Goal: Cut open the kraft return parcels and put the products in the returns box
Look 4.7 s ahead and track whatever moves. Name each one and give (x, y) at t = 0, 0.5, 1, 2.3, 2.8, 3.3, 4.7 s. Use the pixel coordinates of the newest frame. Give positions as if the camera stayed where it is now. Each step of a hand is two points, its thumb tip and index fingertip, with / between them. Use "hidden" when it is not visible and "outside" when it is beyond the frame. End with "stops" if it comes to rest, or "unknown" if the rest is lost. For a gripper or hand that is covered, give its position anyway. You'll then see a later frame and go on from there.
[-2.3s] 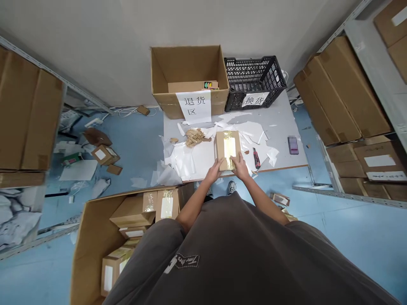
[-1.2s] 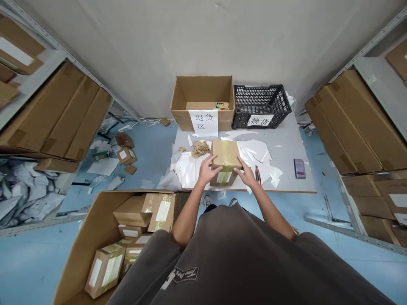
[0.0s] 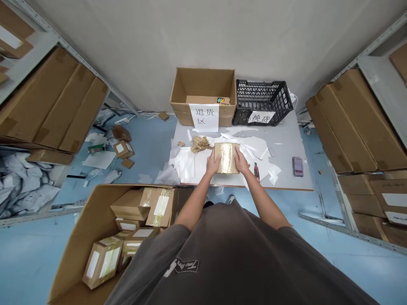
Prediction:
small taped kraft parcel: (226, 158) (228, 154) (227, 162) (231, 164) (233, 163) (233, 161) (230, 162)
red and black utility knife: (256, 171) (256, 171) (256, 171) (232, 149) hidden hidden (251, 157)
left hand: (220, 154)/(213, 146) (224, 167)/(219, 153) (226, 160)/(220, 153) (231, 174)/(225, 155) (230, 172)/(226, 154) (229, 173)/(226, 155) (237, 178)/(240, 165)
right hand: (234, 155)/(235, 146) (234, 167)/(235, 153) (230, 156)/(233, 149) (233, 150)/(233, 150) (227, 156)/(229, 151) unknown

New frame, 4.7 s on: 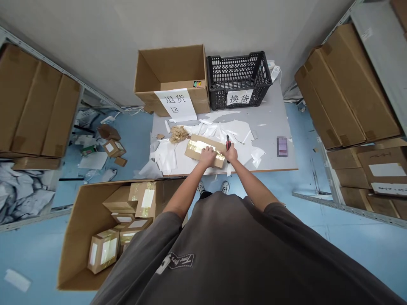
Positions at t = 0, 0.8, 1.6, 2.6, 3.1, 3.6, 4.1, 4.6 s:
small taped kraft parcel: (206, 151) (206, 157) (205, 155) (206, 156) (200, 159) (207, 156) (199, 150) (201, 153)
red and black utility knife: (228, 144) (231, 160) (236, 170) (255, 152) (237, 154) (221, 156) (214, 145) (229, 153)
left hand: (215, 166)/(218, 153) (213, 170)/(216, 155) (215, 163)/(216, 150) (215, 158)/(214, 147) (204, 158)/(200, 151) (203, 173)/(212, 167) (199, 167)/(207, 160) (215, 168)/(213, 154)
right hand: (221, 151)/(229, 147) (230, 161)/(232, 163) (234, 167)/(236, 173) (249, 153)/(252, 154) unknown

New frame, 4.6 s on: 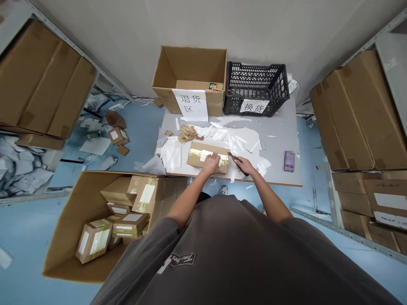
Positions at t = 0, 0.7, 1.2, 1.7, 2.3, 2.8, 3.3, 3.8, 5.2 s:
red and black utility knife: (238, 161) (238, 167) (242, 177) (238, 166) (235, 163) (234, 162) (234, 162) (263, 156) (234, 158)
left hand: (221, 173)/(221, 159) (219, 175)/(219, 160) (220, 168)/(220, 155) (220, 163)/(219, 146) (222, 160)/(218, 149) (222, 159)/(219, 149) (220, 159)/(218, 150) (220, 161)/(218, 152) (204, 162)/(196, 152)
right hand: (234, 159)/(234, 162) (230, 166)/(235, 169) (232, 173)/(239, 177) (236, 165)/(235, 167) (235, 164)/(235, 162) (234, 163)/(234, 162) (234, 164)/(234, 162) (257, 156)/(257, 157) (224, 160)/(232, 158)

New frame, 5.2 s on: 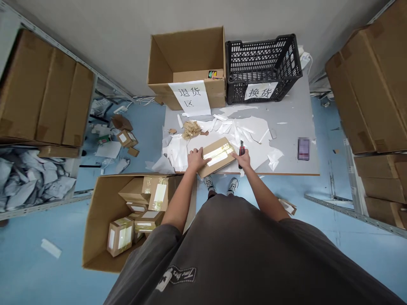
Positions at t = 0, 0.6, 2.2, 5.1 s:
small taped kraft parcel: (216, 157) (219, 158) (208, 152) (217, 150)
red and black utility knife: (242, 151) (244, 163) (226, 161) (239, 177)
left hand: (210, 158)/(201, 149) (220, 163)/(207, 158) (204, 158)/(198, 154) (217, 164)/(205, 142)
right hand: (231, 154)/(239, 151) (236, 158)/(238, 157) (224, 159)/(217, 155) (226, 177)/(228, 174)

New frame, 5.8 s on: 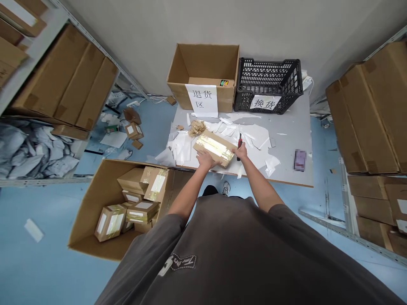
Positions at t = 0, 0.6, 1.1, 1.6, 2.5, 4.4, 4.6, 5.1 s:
small taped kraft parcel: (214, 148) (214, 154) (215, 153) (212, 156) (213, 156) (217, 152) (213, 153) (209, 153)
red and black utility knife: (240, 145) (238, 146) (241, 169) (248, 169) (267, 155) (245, 150) (242, 160) (237, 166)
left hand: (221, 163)/(208, 148) (222, 169)/(226, 155) (220, 168)/(224, 152) (224, 160)/(222, 145) (220, 154)/(220, 145) (226, 169)/(226, 154) (223, 167)/(222, 153) (219, 168)/(218, 154)
right hand: (231, 151)/(237, 146) (232, 150)/(236, 148) (232, 164)/(236, 170) (242, 161)/(243, 169) (260, 156)/(262, 156) (240, 148)/(242, 150) (235, 155)/(238, 158) (226, 163)/(233, 166)

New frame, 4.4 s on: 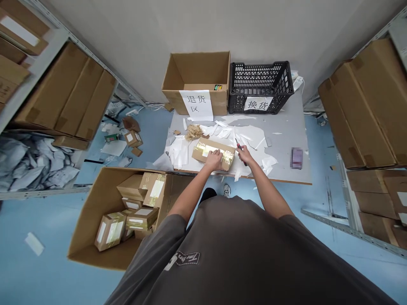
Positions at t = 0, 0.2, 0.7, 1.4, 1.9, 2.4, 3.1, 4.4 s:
small taped kraft parcel: (214, 154) (209, 155) (205, 156) stops
red and black utility knife: (240, 150) (238, 161) (233, 167) (233, 161) (228, 160) (255, 150) (233, 159) (253, 160)
left hand: (223, 170)/(223, 155) (220, 169)/(218, 154) (216, 169)/(215, 156) (216, 155)/(214, 145) (214, 155)/(212, 148) stops
right hand: (235, 149)/(238, 151) (231, 156)/(234, 159) (222, 164)/(229, 167) (231, 161)/(233, 166) (226, 160)/(229, 159) (253, 153)/(253, 153) (231, 159)/(234, 157) (254, 152)/(254, 156)

